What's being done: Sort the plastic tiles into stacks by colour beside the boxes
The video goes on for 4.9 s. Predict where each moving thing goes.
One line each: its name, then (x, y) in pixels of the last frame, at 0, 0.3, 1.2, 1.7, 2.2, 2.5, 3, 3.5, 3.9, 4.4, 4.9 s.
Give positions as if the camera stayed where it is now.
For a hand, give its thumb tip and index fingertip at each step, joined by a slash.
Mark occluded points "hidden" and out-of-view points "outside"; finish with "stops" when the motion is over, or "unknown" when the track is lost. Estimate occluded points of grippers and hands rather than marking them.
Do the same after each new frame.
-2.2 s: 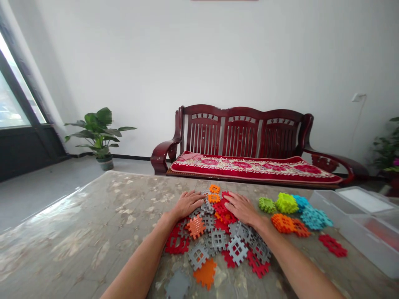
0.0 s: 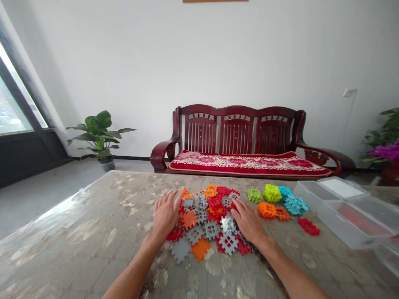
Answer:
dark orange solid tile: (189, 220) (189, 220) (189, 220) (189, 236) (187, 238) (188, 239) (206, 234) (285, 206) (282, 211) stops
left hand: (178, 200)/(177, 193) (169, 200)/(169, 196) (173, 203)/(175, 197) stops
right hand: (233, 210)/(232, 200) (228, 211)/(225, 203) (209, 217)/(203, 208) (188, 248)/(189, 228) (190, 247)/(191, 237) (192, 248)/(190, 234) (215, 239)/(203, 222) (295, 213)/(279, 198) (292, 217)/(275, 203) (287, 216)/(276, 204) (291, 218)/(279, 208)

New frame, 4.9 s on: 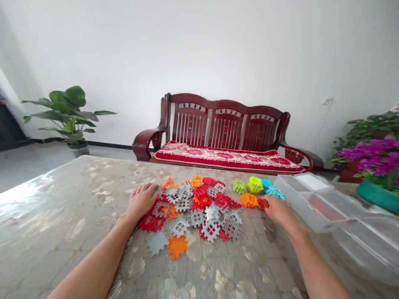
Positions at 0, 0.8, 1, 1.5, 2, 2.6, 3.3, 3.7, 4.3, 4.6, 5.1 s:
right hand: (270, 207)/(260, 199) (262, 205)/(265, 196) (261, 207)/(264, 199) (265, 204)/(266, 198) (261, 204)/(262, 201) (262, 204)/(267, 196) (263, 206)/(267, 197) (258, 205)/(256, 191) (254, 208)/(245, 192) (253, 210)/(242, 194) (254, 207)/(243, 191)

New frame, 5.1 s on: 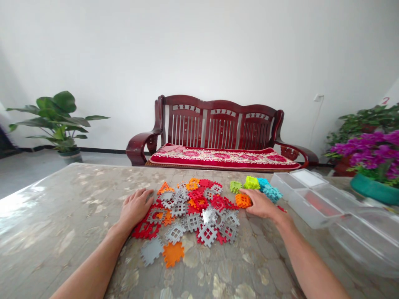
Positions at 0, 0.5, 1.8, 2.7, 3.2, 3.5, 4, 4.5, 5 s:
right hand: (251, 207)/(240, 191) (263, 207)/(262, 197) (220, 209)/(215, 205) (202, 209)/(200, 207) (205, 208)/(200, 206) (208, 210)/(202, 209) (208, 209)/(203, 207) (212, 210)/(206, 208) (207, 209)/(204, 208)

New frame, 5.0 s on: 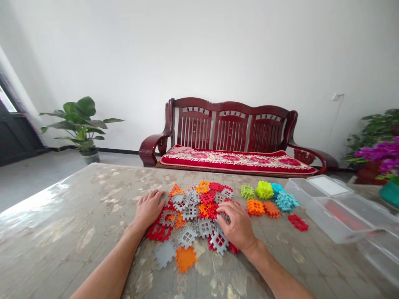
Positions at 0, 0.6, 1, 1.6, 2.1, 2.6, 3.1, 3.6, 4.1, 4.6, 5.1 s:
orange cut-out tile: (204, 210) (205, 206) (218, 198) (224, 202) (231, 196) (256, 203) (254, 201) (253, 201) (253, 201) (253, 201) hidden
orange cut-out tile: (203, 189) (203, 189) (203, 189) (203, 189) (203, 189) (203, 189) (203, 189) (203, 189) (202, 188) (203, 186) (252, 194)
right hand: (219, 214)/(216, 213) (208, 211)/(208, 210) (220, 196)/(221, 204) (227, 200)/(226, 197) (230, 200)/(231, 191) (254, 204)/(262, 197) (252, 209)/(258, 198) (256, 208)/(259, 198) (206, 192)/(207, 186) (203, 189)/(205, 184) (251, 196)/(255, 186)

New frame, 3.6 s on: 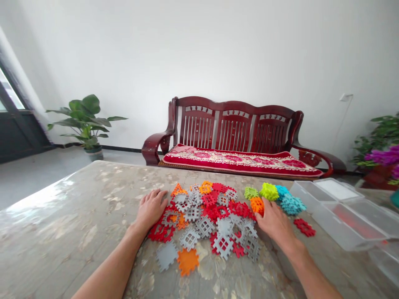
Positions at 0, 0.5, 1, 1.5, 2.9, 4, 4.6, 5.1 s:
orange cut-out tile: (206, 189) (205, 188) (206, 186) (256, 196) (260, 203) (260, 203) hidden hidden
orange cut-out tile: (207, 184) (207, 184) (207, 184) (207, 184) (207, 183) (220, 193) (260, 198) (260, 202)
right hand: (260, 210)/(263, 200) (209, 193)/(210, 186) (206, 190)/(208, 184) (255, 197)/(259, 187) (211, 185)/(207, 180) (221, 197)/(221, 188) (261, 199)/(266, 190) (231, 212)/(227, 199)

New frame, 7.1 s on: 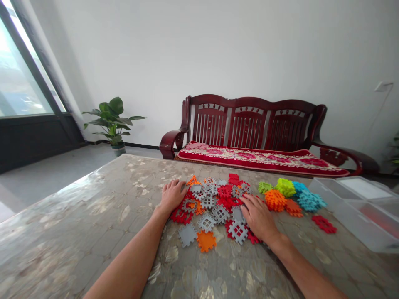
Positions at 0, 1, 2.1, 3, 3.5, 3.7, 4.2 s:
small grey solid tile: (196, 189) (196, 189) (196, 189) (200, 181) hidden hidden hidden
left hand: (186, 188)/(186, 183) (184, 189)/(186, 183) (186, 193)/(197, 190) (191, 194)/(194, 191) (193, 192)/(195, 191) (193, 191)/(192, 192) (196, 184)/(193, 190)
right hand: (242, 205)/(239, 198) (242, 206)/(239, 199) (208, 183)/(205, 184) (202, 189)/(198, 188) (198, 185)/(195, 182) (198, 187)/(192, 183) (200, 189)/(194, 176)

